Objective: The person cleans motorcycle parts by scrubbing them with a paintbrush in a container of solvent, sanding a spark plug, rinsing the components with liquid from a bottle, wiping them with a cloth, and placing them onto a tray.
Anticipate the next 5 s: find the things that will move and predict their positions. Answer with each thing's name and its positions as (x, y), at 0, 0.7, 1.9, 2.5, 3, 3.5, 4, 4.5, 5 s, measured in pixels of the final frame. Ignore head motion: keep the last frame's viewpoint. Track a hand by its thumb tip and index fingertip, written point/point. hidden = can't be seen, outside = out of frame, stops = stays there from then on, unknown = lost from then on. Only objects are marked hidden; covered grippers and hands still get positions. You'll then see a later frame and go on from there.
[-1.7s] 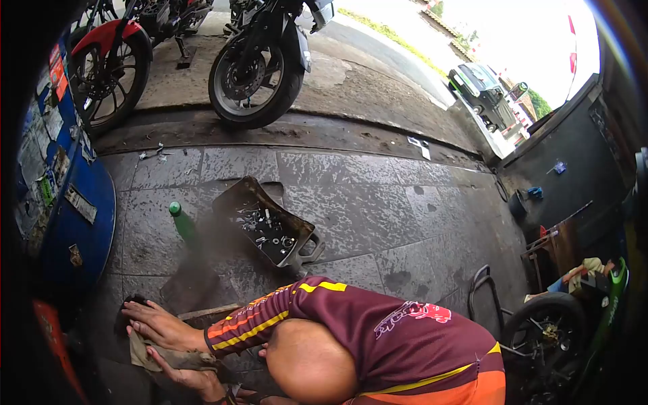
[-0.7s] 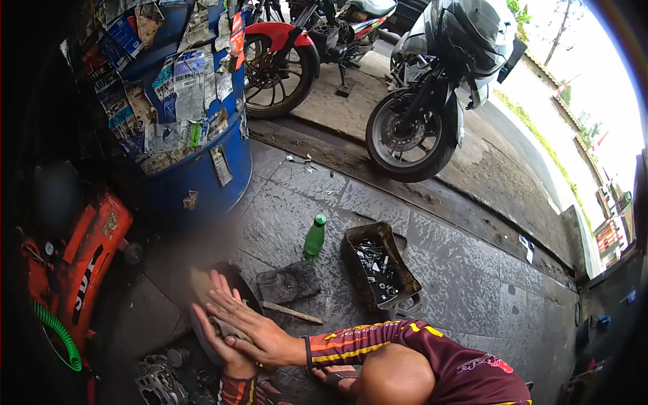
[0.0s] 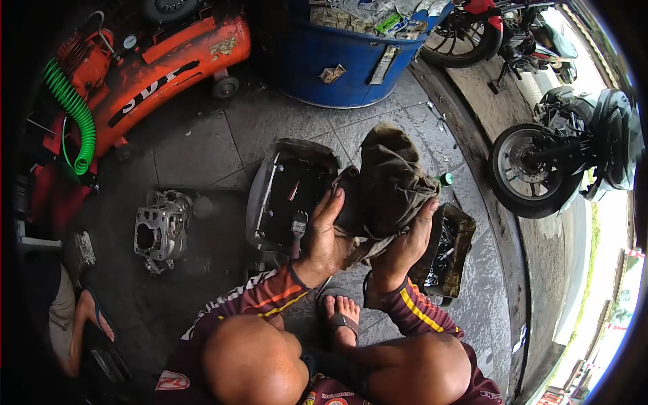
dirty khaki cloth: (390, 187) (358, 180) (397, 192) (379, 203) (382, 183) (398, 199) (312, 213) (344, 201) (387, 226)
black engine cover plate: (349, 202) (332, 214) (363, 218) (329, 186) (338, 202) (316, 191) (338, 176) (349, 168) (334, 198)
left hand: (338, 191)/(353, 172) (317, 190)/(342, 183) (343, 209)/(346, 222) (302, 192)/(309, 197) (344, 223)/(338, 227) (292, 189)/(299, 203) (278, 198)/(278, 183) (347, 230)/(351, 210) (329, 215)/(329, 201)
right hand: (439, 202)/(416, 176) (321, 224)/(325, 183) (399, 187)/(406, 168) (383, 200)/(393, 179) (369, 195)/(375, 179) (404, 190)/(396, 167) (340, 228)/(338, 198) (358, 221)/(398, 167) (378, 229)/(396, 179)

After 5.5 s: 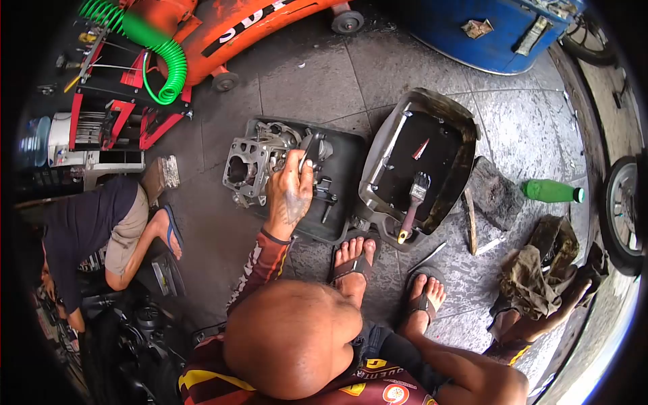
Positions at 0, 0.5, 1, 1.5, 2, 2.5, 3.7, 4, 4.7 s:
dirty khaki cloth: (542, 281) (541, 317) (467, 282) (458, 282) stops
cut jerrycan of bolts: (552, 253) (552, 253) (552, 253) (552, 253) (552, 253) (546, 268) (543, 271) (536, 262) (536, 262)
left hand: (309, 162)/(305, 157) (365, 170)/(363, 161) (347, 173)/(349, 159) (464, 205)/(470, 190) (444, 260)/(457, 255) (440, 264)/(451, 257) (458, 274)/(470, 270) (456, 274)/(469, 271) (504, 270)/(512, 254)
right hand: (542, 265)/(560, 246) (576, 332)/(578, 320) (492, 296)/(517, 280) (550, 296)/(556, 285) (533, 257)/(552, 242) (534, 284)/(543, 267) (512, 292)/(505, 295) (524, 278)/(530, 265) (517, 279)/(532, 271)

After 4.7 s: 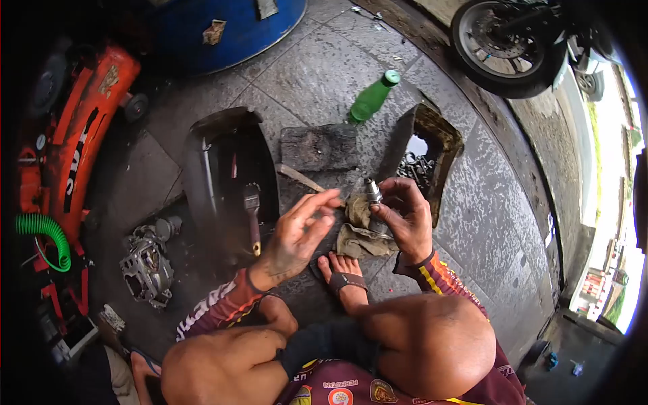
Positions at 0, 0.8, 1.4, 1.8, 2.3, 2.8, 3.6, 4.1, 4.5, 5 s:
spark plug: (374, 194) (184, 216) (189, 219) (183, 216) (186, 212) (207, 198) (189, 202) stops
reddish folded sandpaper: (234, 165) (234, 165) (234, 165) (234, 165) (233, 170) (233, 178) (222, 189) (216, 181) (208, 176) (210, 191)
left hand: (331, 217)/(337, 193) (180, 221)/(191, 212) (193, 222)/(188, 209) (179, 219)/(193, 211) (184, 215)/(186, 205) (198, 196)/(215, 194) (177, 194)/(196, 199) (186, 199)/(201, 202) (183, 195)/(198, 196) (180, 195)/(197, 199)
right hand: (372, 207)/(383, 186) (259, 254)/(247, 228) (279, 184)/(271, 177) (244, 180)/(232, 174) (237, 174)/(230, 159) (231, 188)/(241, 180) (241, 184)/(218, 180) (234, 181)/(213, 173) (225, 176)/(204, 167) (232, 188)/(207, 187)

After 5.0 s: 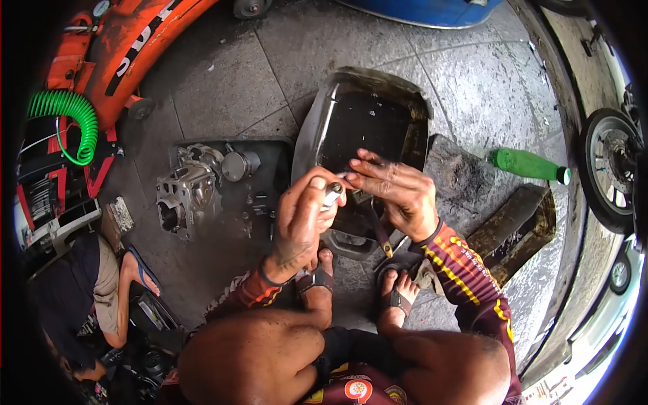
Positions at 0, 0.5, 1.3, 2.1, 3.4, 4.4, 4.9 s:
spark plug: (331, 195) (324, 194) (342, 213) (358, 192) (370, 199) (365, 198) (361, 200)
reddish folded sandpaper: (349, 178) (355, 187) (368, 197) (379, 180) (381, 189) (378, 184) (388, 179)
left hand: (319, 177)/(340, 193) (352, 191)/(349, 168) (354, 208)/(356, 196) (349, 190)/(366, 189) (362, 195)/(377, 196) (356, 192)/(377, 198) (346, 179)/(375, 213)
right hand: (380, 191)/(354, 177) (369, 186)/(371, 176) (378, 191)/(387, 159) (387, 189)/(386, 180) (382, 191)/(392, 185) (382, 188)/(392, 182) (387, 182)/(395, 176)

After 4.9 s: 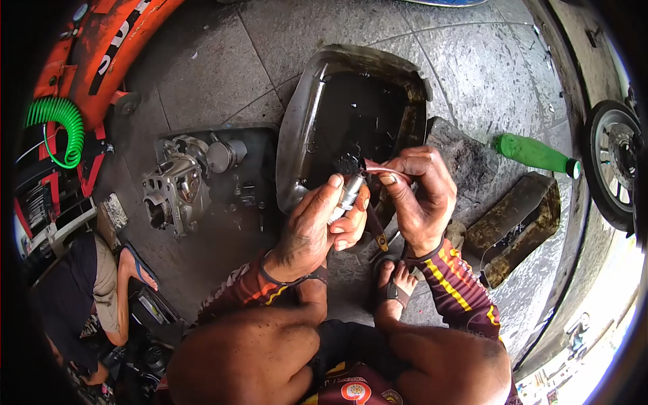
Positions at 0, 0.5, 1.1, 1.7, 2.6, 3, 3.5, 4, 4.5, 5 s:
spark plug: (348, 194) (349, 207) (338, 182) (346, 210) (341, 206) (338, 199) (333, 193) (331, 187) (340, 173) (348, 175)
reddish folded sandpaper: (381, 169) (371, 185) (383, 165) (360, 183) (371, 187) (372, 173) (373, 161) stops
paintbrush with maroon handle: (375, 223) (375, 223) (375, 223) (375, 223) (375, 223) (375, 223) (379, 218) (382, 204) (412, 179) (420, 178)
left hand: (331, 171)/(365, 209) (338, 175)/(357, 217) (327, 166)/(358, 185) (336, 175)/(359, 218) (330, 181)/(339, 230) (323, 182)/(351, 186) (332, 181)/(348, 174) (330, 174)/(337, 169) (347, 184)/(344, 156) (351, 184)/(343, 141)
right hand: (379, 173)/(389, 166) (373, 187)/(384, 175) (384, 170)/(396, 162) (368, 187)/(381, 173) (381, 189)/(390, 175) (398, 170)/(400, 140) (401, 242)/(385, 222) (388, 232)/(375, 219) (437, 183)/(439, 169) (447, 186)/(446, 172)

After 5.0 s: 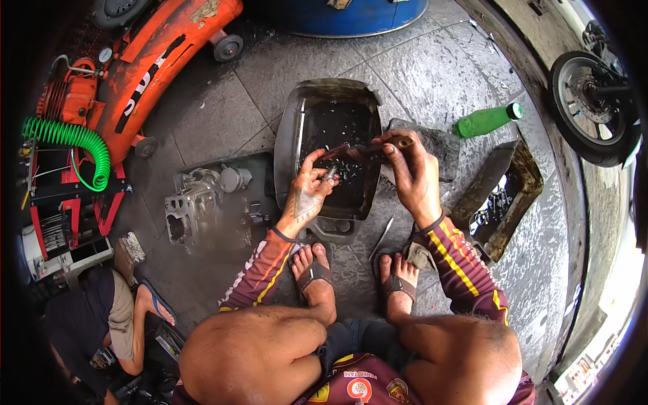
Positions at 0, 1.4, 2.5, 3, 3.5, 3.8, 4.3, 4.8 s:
spark plug: (329, 174) (312, 163) (320, 161) (340, 156) (333, 153) (334, 152) (328, 160) (327, 158)
paintbrush with maroon handle: (373, 151) (375, 161) (348, 216) stops
green plastic bottle: (487, 120) (487, 120) (415, 151) (398, 149) (400, 155) (400, 155) (391, 163) (391, 164)
left hand: (332, 180)/(321, 149) (301, 156)/(309, 151) (306, 145)/(329, 144) (341, 151)/(342, 142) (342, 154)/(337, 143) (344, 155)/(338, 143) (320, 144)/(339, 144) (322, 146)/(330, 142)
right hand: (388, 145)/(386, 137) (384, 160)/(382, 152) (447, 176)/(450, 134) (437, 160)/(439, 133) (440, 161)/(437, 137) (440, 160)/(434, 136) (432, 166)/(425, 139) (431, 170)/(422, 143)

